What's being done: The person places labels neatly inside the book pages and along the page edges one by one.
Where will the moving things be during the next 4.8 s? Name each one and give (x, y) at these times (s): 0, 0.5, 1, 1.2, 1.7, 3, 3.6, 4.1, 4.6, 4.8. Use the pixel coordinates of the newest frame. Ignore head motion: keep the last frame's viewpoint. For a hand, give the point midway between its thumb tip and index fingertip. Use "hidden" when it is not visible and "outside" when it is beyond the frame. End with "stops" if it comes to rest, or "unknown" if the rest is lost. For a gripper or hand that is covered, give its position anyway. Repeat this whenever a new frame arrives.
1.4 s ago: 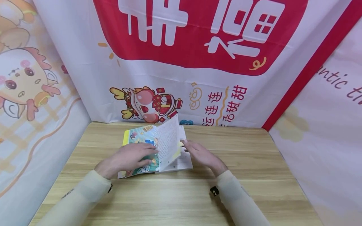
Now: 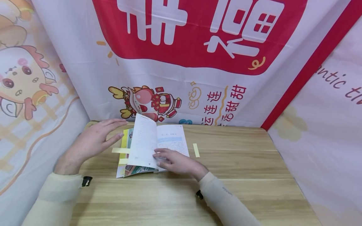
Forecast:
left hand: (123, 129) (138, 138) (151, 148) (152, 150) (152, 153) (160, 160) unknown
right hand: (152, 160) (151, 166) (151, 166) (153, 164) (168, 155) (195, 156) (194, 155) (194, 155) stops

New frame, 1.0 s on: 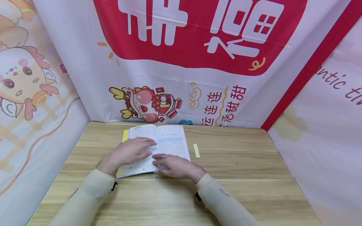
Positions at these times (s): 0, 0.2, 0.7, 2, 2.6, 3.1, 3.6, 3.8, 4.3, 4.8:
left hand: (151, 148) (152, 151) (153, 153) (161, 161) unknown
right hand: (152, 166) (154, 164) (168, 155) (195, 157) (194, 155) (195, 155) (197, 153) (197, 154) (194, 155) (194, 152)

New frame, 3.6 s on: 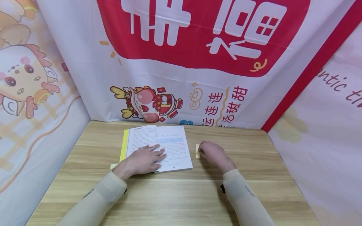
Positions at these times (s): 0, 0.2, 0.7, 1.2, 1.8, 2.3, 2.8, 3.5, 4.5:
yellow sticky label pad: (197, 151) (197, 153) (196, 156) (196, 153) (203, 154) (206, 152) (207, 149) (202, 152) (202, 155)
right hand: (197, 153) (198, 154) (195, 155) (195, 152) (199, 152) (203, 151) (206, 149) (201, 152) (199, 149)

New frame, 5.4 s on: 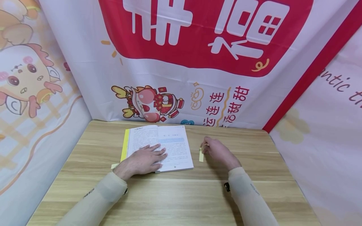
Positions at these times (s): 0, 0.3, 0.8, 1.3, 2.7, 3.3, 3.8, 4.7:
yellow sticky label: (204, 146) (202, 148) (199, 152) (195, 157) (190, 164) (188, 166) (192, 164) (192, 164)
right hand: (200, 147) (198, 149) (194, 154) (191, 158) (185, 166) (184, 169) (191, 167) (202, 159)

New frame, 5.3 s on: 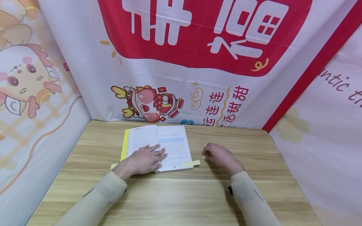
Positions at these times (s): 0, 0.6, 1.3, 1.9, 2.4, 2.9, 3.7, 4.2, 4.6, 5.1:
yellow sticky label: hidden hidden hidden hidden hidden hidden (209, 146) (205, 143) (200, 140) (196, 139)
right hand: (202, 157) (203, 155) (206, 155) (206, 152) (205, 151) (206, 149) (207, 148) (200, 145) (194, 141) (192, 139)

